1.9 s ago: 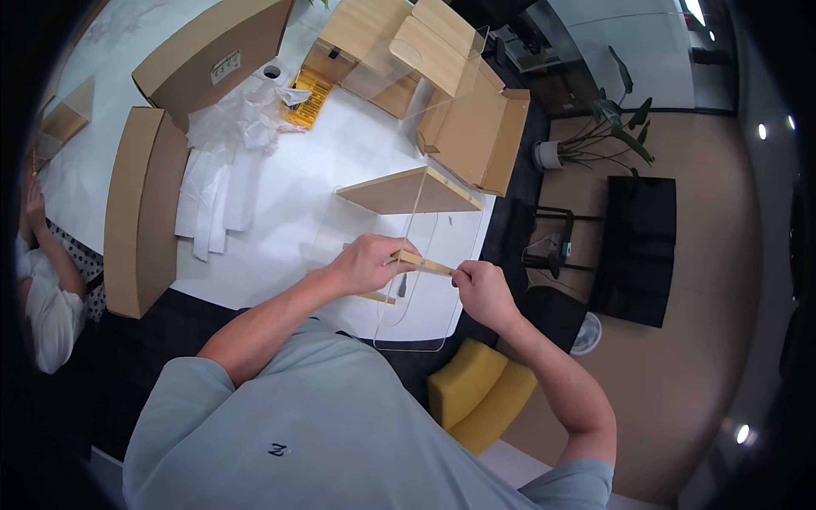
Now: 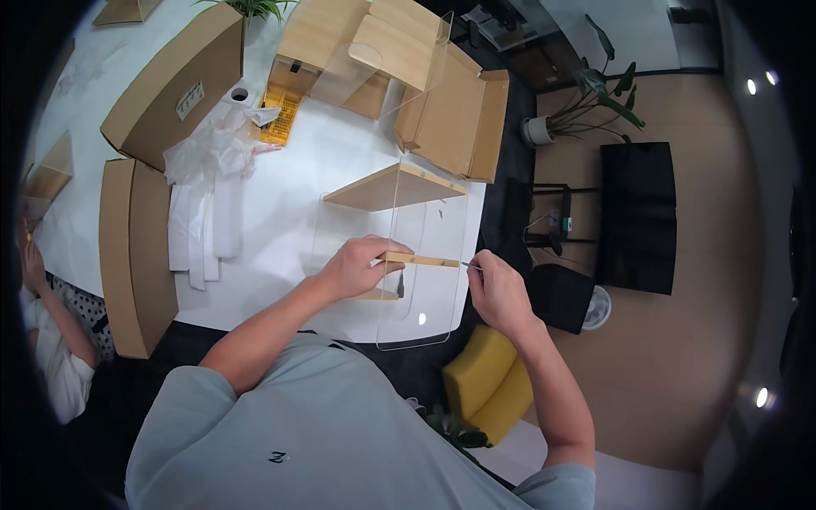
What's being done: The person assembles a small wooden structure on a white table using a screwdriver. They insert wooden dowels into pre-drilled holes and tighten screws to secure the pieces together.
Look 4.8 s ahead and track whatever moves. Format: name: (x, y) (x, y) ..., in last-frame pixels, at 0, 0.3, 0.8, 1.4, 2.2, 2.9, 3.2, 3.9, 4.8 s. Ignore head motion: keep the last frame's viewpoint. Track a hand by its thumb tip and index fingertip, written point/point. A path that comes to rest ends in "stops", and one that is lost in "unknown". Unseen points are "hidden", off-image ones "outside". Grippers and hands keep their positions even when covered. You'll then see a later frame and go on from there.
small metal hex key: (469, 265) (449, 264) (443, 264) (446, 261) (463, 272) (448, 266) (444, 266) hidden hidden
left hand: (402, 265)/(409, 254) (394, 266)/(404, 255) (394, 267)/(404, 256) (403, 266)/(410, 255) (420, 276)/(426, 267) (400, 265)/(406, 255) stops
right hand: (473, 271)/(478, 269) (457, 268)/(460, 269) (458, 271)/(458, 271) (450, 267)/(458, 267) (463, 272)/(467, 279) (453, 269)/(460, 272) (454, 273)/(458, 274) (448, 278)/(455, 277) (446, 273)/(450, 271)

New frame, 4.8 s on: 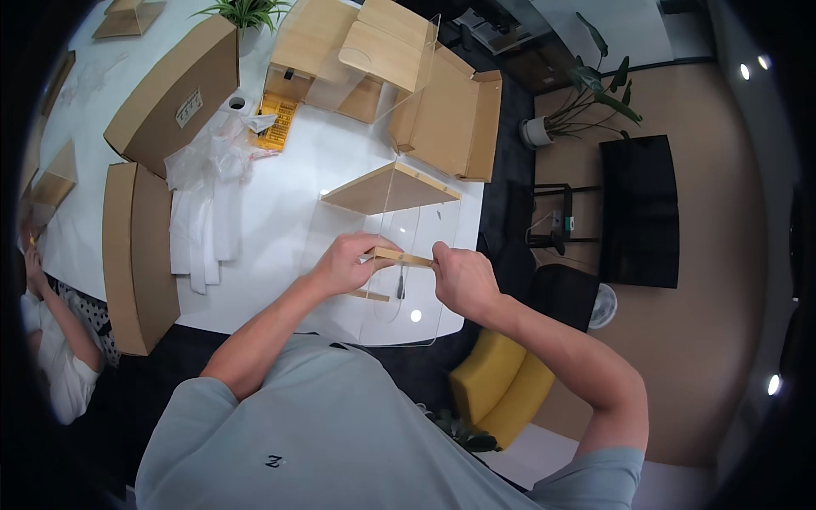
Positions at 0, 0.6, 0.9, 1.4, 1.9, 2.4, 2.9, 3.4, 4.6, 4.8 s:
wood and clear acrylic shelf rack: (389, 244) (384, 231) (379, 218) (375, 209) (363, 222) (345, 243) (337, 243) (335, 244) (350, 238) (345, 242)
small metal hex key: hidden hidden (401, 270) hidden hidden hidden (414, 245) (409, 244) (391, 216) (381, 207)
left hand: (386, 262)/(398, 251) (369, 238)/(375, 229) (349, 207)/(352, 197) (345, 192)/(347, 177) (329, 209)/(334, 203) (269, 219)/(283, 228) (262, 225)/(263, 233) (263, 229)/(264, 235) (356, 207)/(352, 194) (357, 208)/(353, 198)
right hand: (439, 267)/(443, 265) (437, 282)/(433, 283) (405, 275)/(401, 268) (411, 246)/(393, 255) (386, 260)/(377, 256) (404, 256)/(397, 251) (407, 247)/(405, 242) (403, 246)/(401, 241) (399, 215)/(399, 220) (387, 202)/(392, 209)

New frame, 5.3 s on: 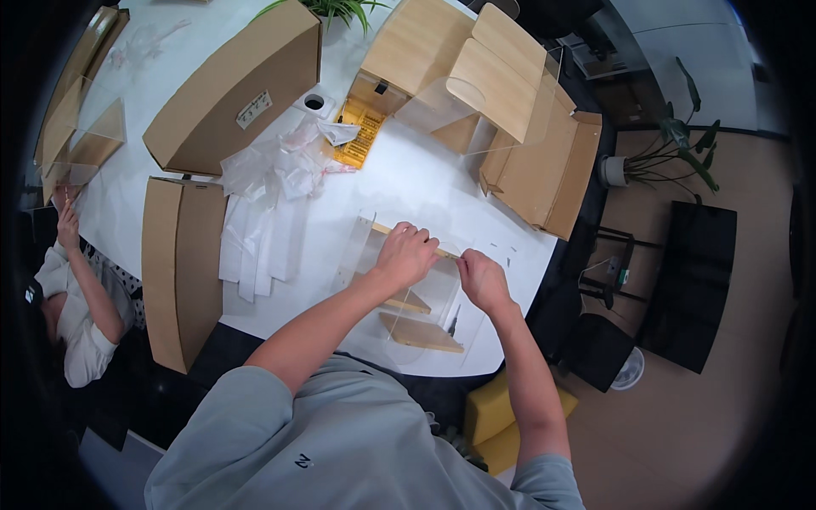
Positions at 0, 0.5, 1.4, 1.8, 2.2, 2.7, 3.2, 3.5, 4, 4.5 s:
left hand: (435, 258)/(431, 247) (436, 259)/(432, 247) (436, 258)/(432, 248) (437, 260)/(433, 251) (441, 258)/(446, 250) (450, 258)/(452, 255) (450, 257)/(449, 256) (446, 256)/(447, 256) (444, 253)/(453, 246) (431, 255)/(425, 247)
right hand: (460, 260)/(467, 266) (462, 263)/(468, 265) (462, 265)/(465, 267) (455, 262)/(459, 266) (451, 255)/(456, 264) (447, 264)/(461, 255) (469, 268)/(473, 267) (462, 268)/(469, 270) (455, 265)/(464, 272) (458, 249)/(449, 263)

